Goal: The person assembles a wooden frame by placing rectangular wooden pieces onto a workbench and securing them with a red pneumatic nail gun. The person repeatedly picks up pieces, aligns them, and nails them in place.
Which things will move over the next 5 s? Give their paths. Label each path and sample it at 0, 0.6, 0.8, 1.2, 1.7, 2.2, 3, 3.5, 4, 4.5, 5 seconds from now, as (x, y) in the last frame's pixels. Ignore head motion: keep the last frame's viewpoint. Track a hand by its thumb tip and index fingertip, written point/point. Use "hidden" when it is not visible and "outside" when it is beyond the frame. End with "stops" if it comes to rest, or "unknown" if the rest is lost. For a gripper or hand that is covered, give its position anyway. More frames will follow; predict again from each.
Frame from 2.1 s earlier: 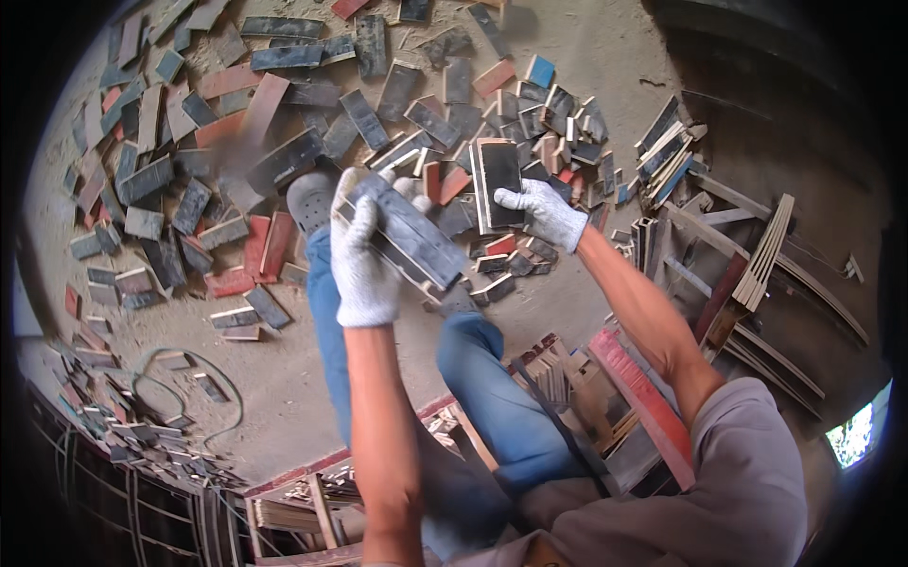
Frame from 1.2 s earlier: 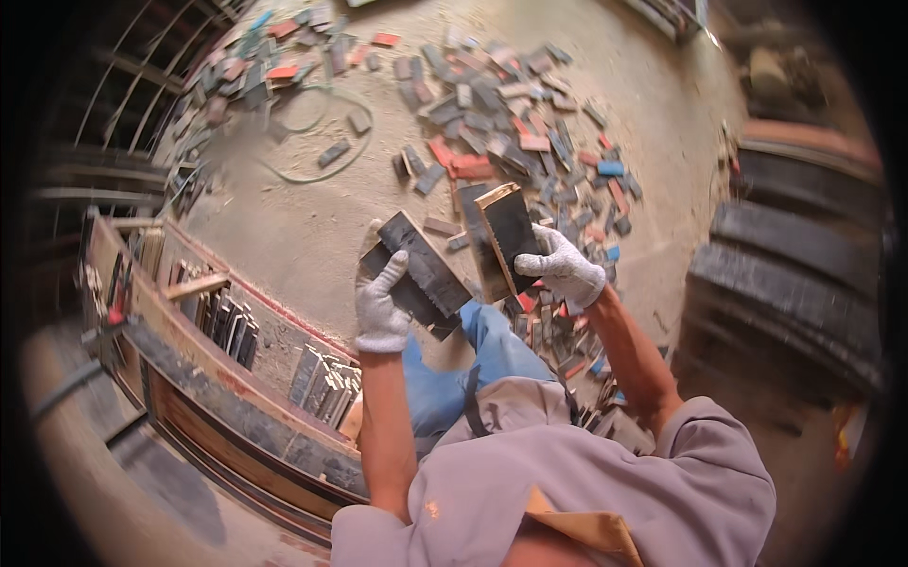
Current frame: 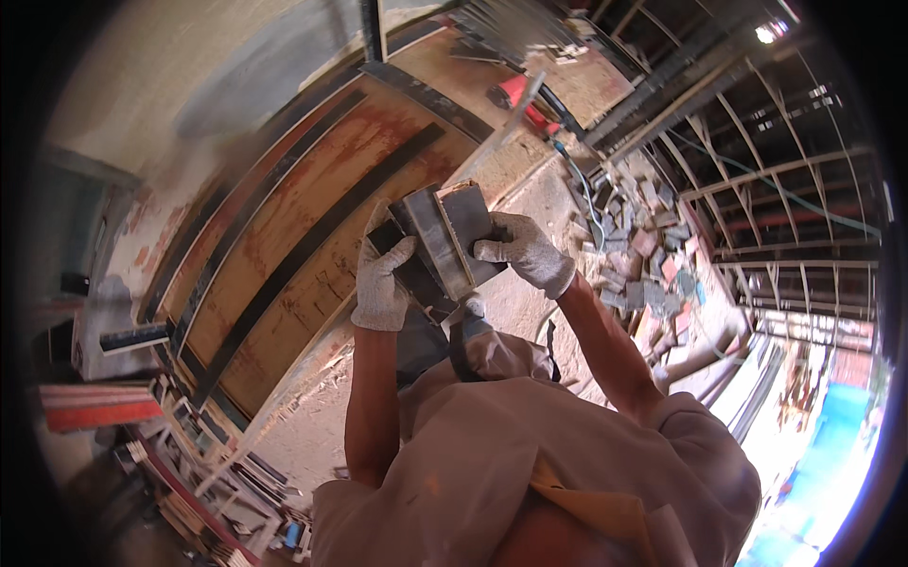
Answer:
bunch of dark plywood offcuts: (418, 255) (401, 202) (394, 192) (371, 166) (378, 154) (387, 157) (329, 338) (332, 355) stops
stack of black plywood blocks: (467, 231) (432, 167) (430, 149) (404, 133) (409, 131) (407, 135) (474, 153) stops
long scuffed black plywood strip: (248, 210) (248, 210) (248, 210) (248, 210) (248, 210) (248, 210) (248, 210) (274, 195) (272, 167) (295, 160) (295, 128)
left hand: (410, 240)/(393, 204) (372, 174)/(371, 158) (361, 163)/(360, 148) (337, 143)/(331, 134) (339, 125)/(351, 118) (360, 135)/(370, 126) (338, 316)/(332, 298) (262, 219)/(269, 225) (266, 201)/(267, 200) (258, 213)/(272, 219) (349, 120)/(336, 100)
right hand: (477, 252)/(467, 236) (436, 159)/(423, 167) (436, 134)/(419, 147) (404, 125)/(393, 134) (408, 126)/(405, 137) (408, 123)/(403, 135) (440, 131)/(434, 132) (394, 110)/(375, 98) (402, 83)/(378, 69) (380, 81)/(371, 72) (400, 102)/(402, 81)

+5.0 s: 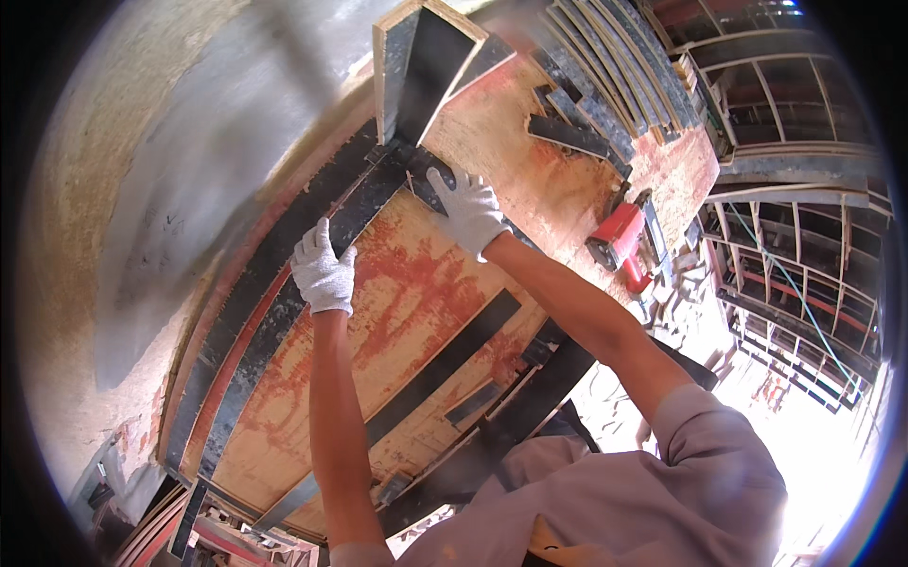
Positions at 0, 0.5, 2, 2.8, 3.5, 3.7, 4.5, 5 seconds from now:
long scuffed black plywood strip: (277, 323) (304, 314) (304, 301) stops
pair of dark plywood blocks: hidden hidden hidden hidden hidden hidden (636, 299) (648, 369)
left hand: (352, 251)/(322, 218) (384, 249)/(361, 215) (435, 192)/(420, 155) (473, 283)/(427, 260) (590, 345)/(570, 332) (598, 320)/(581, 310) (605, 305)/(589, 293) (588, 372)/(562, 361)
right hand: (436, 219)/(436, 172) (486, 225)/(491, 183) (484, 226)/(497, 175) (508, 199)/(530, 174) (642, 374)/(640, 373) (643, 321)/(647, 321) (629, 300)/(629, 308) (655, 394)/(661, 389)

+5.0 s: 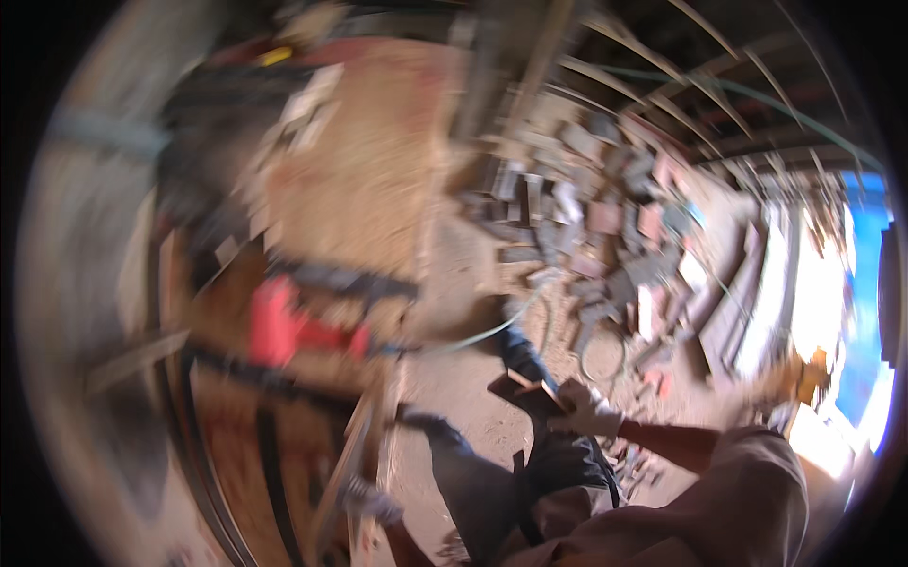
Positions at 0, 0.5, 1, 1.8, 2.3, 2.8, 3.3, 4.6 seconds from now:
red pneumatic nail gun: (288, 323) (288, 323) (288, 323) (288, 323) (288, 323) (288, 323) (288, 323) (329, 291)
pair of dark plywood blocks: (526, 394) (288, 508) (225, 430) (212, 339) (213, 340) (208, 339) (216, 330) (212, 331)
left hand: (402, 444)/(377, 438) (271, 553)/(268, 531) (235, 478)/(189, 459) (210, 364)/(181, 353) (208, 360)/(181, 353) (201, 352)/(175, 344) (206, 347)/(188, 339) (194, 339)/(186, 344)
right hand: (550, 425)/(568, 409) (310, 557)/(314, 535) (215, 456)/(210, 442) (221, 363)/(216, 328) (222, 361)/(215, 326) (219, 362)/(213, 325) (220, 361)/(215, 325) (334, 323)/(345, 291)

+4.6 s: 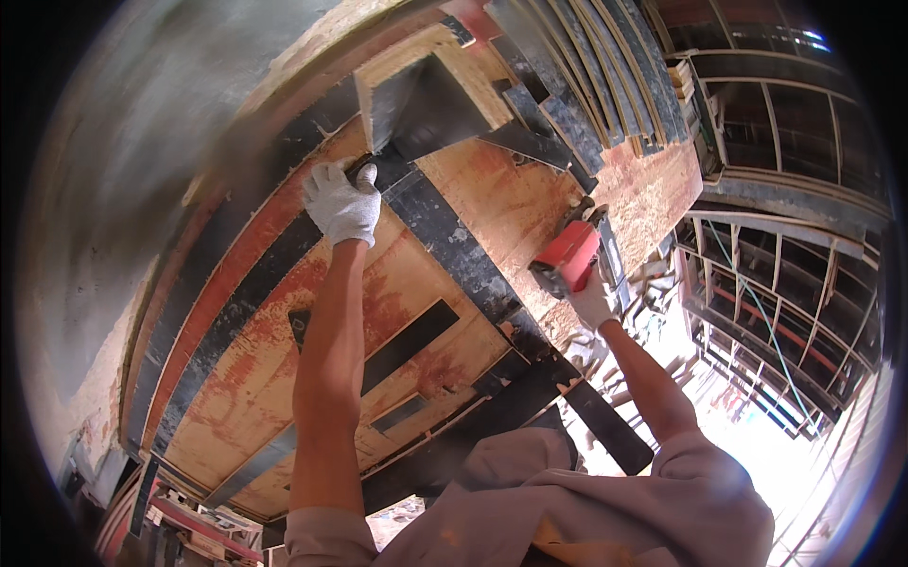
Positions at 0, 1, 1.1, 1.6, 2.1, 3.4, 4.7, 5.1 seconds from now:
red pneumatic nail gun: (570, 255) (419, 233) (418, 234) (434, 236) (444, 231) (426, 204) (502, 263) (477, 253)
pair of dark plywood blocks: (370, 169) (391, 168) (391, 168) (393, 167) (370, 183) stops
left hand: (369, 167)/(345, 163) (365, 161)/(348, 167) (364, 162)/(346, 170) (364, 162)/(347, 169) (351, 239)/(311, 196) (344, 227)/(317, 197) (394, 167)/(366, 147) (412, 167)/(382, 138)
right hand: (558, 279)/(572, 260) (440, 242)/(435, 205) (442, 245)/(436, 211) (448, 253)/(443, 214) (464, 257)/(461, 210) (417, 258)/(412, 267) (472, 297)/(484, 321) (439, 279)/(450, 297)

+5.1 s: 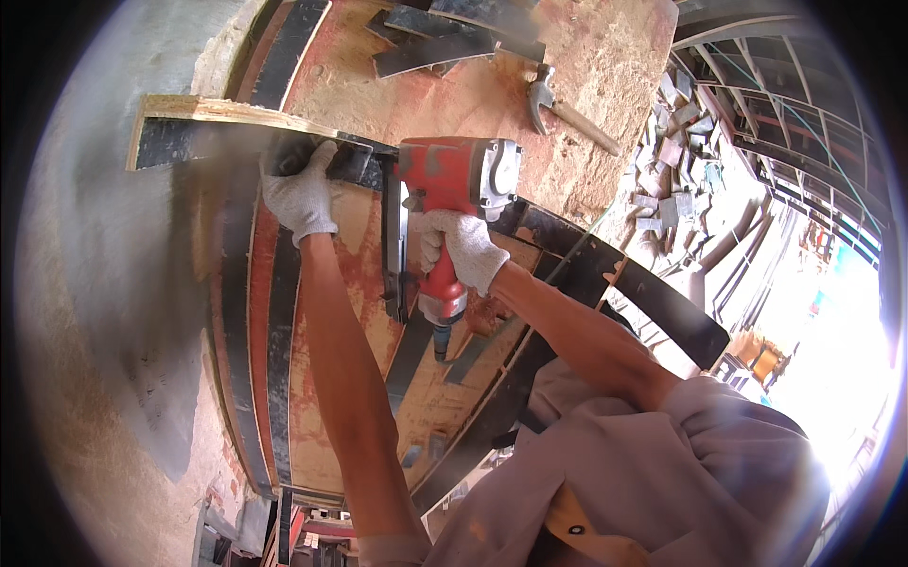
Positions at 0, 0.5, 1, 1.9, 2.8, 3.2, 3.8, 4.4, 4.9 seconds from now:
stack of black plywood blocks: (541, 286) (541, 286) (541, 286) (541, 286) (541, 286) (541, 286) (543, 276) (569, 253) (574, 250)
red pneumatic nail gun: (451, 179) (449, 183) (443, 187) (402, 182) (498, 180) hidden (739, 152) (632, 160) (580, 185)
left hand: (335, 141)/(298, 136) (327, 147)/(298, 139) (329, 143)/(294, 141) (148, 112)/(192, 74) (212, 170)/(197, 151) (472, 346)/(450, 336) (530, 281)/(509, 275) (555, 240)/(555, 256) (559, 245)/(557, 255)
right hand: (423, 222)/(440, 234) (417, 225)/(438, 240) (421, 236)/(441, 251) (374, 244)/(392, 261) (442, 254)/(462, 278) (866, 386)/(843, 391) (718, 196)/(715, 191) (649, 198)/(632, 178) (620, 214)/(611, 205)

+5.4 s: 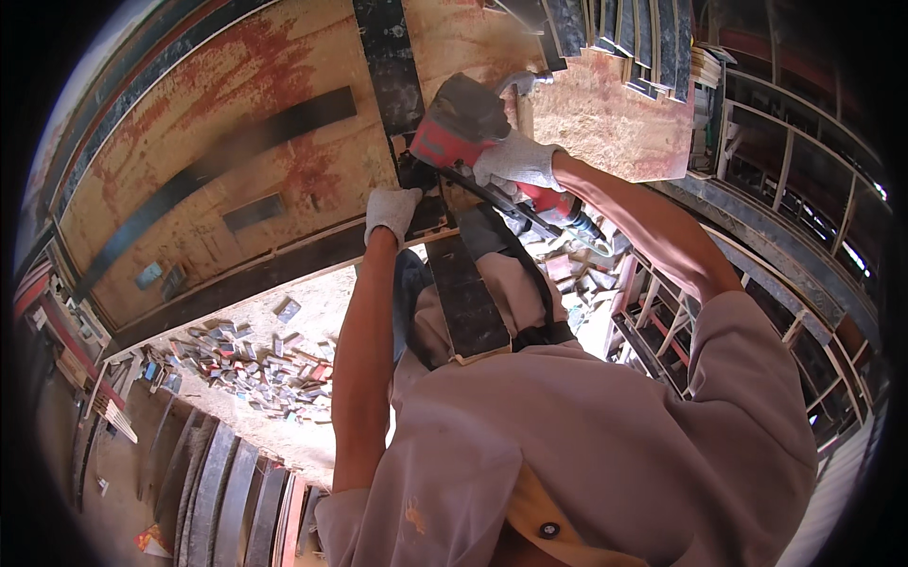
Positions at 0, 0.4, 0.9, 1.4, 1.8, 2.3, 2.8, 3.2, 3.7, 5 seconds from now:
red pneumatic nail gun: (461, 128) (462, 121) (452, 143) (450, 139) (463, 133) (576, 209) (486, 311) (242, 347) (164, 303) hidden
small dark rectangular plywood piece: (254, 214) (254, 214) (254, 214) (254, 214) (254, 214) (254, 214) (232, 202) (122, 306) (129, 322) (244, 345)
left hand: (406, 203)/(411, 200) (415, 194)/(404, 193) (465, 325)/(469, 299) (471, 322)/(467, 295) (463, 317)/(469, 294) (300, 248)/(283, 223) (232, 224)/(219, 214) (135, 311)/(121, 308) (136, 332)/(129, 318) (241, 363)/(241, 356)
right hand: (478, 173)/(485, 178) (490, 168)/(497, 175) (492, 188)/(504, 195) (493, 176)/(503, 185) (511, 171)/(517, 183) (574, 245)/(570, 242) (477, 346)/(476, 336) (258, 383)/(255, 355) (186, 317)/(194, 303) (311, 413)/(310, 413)

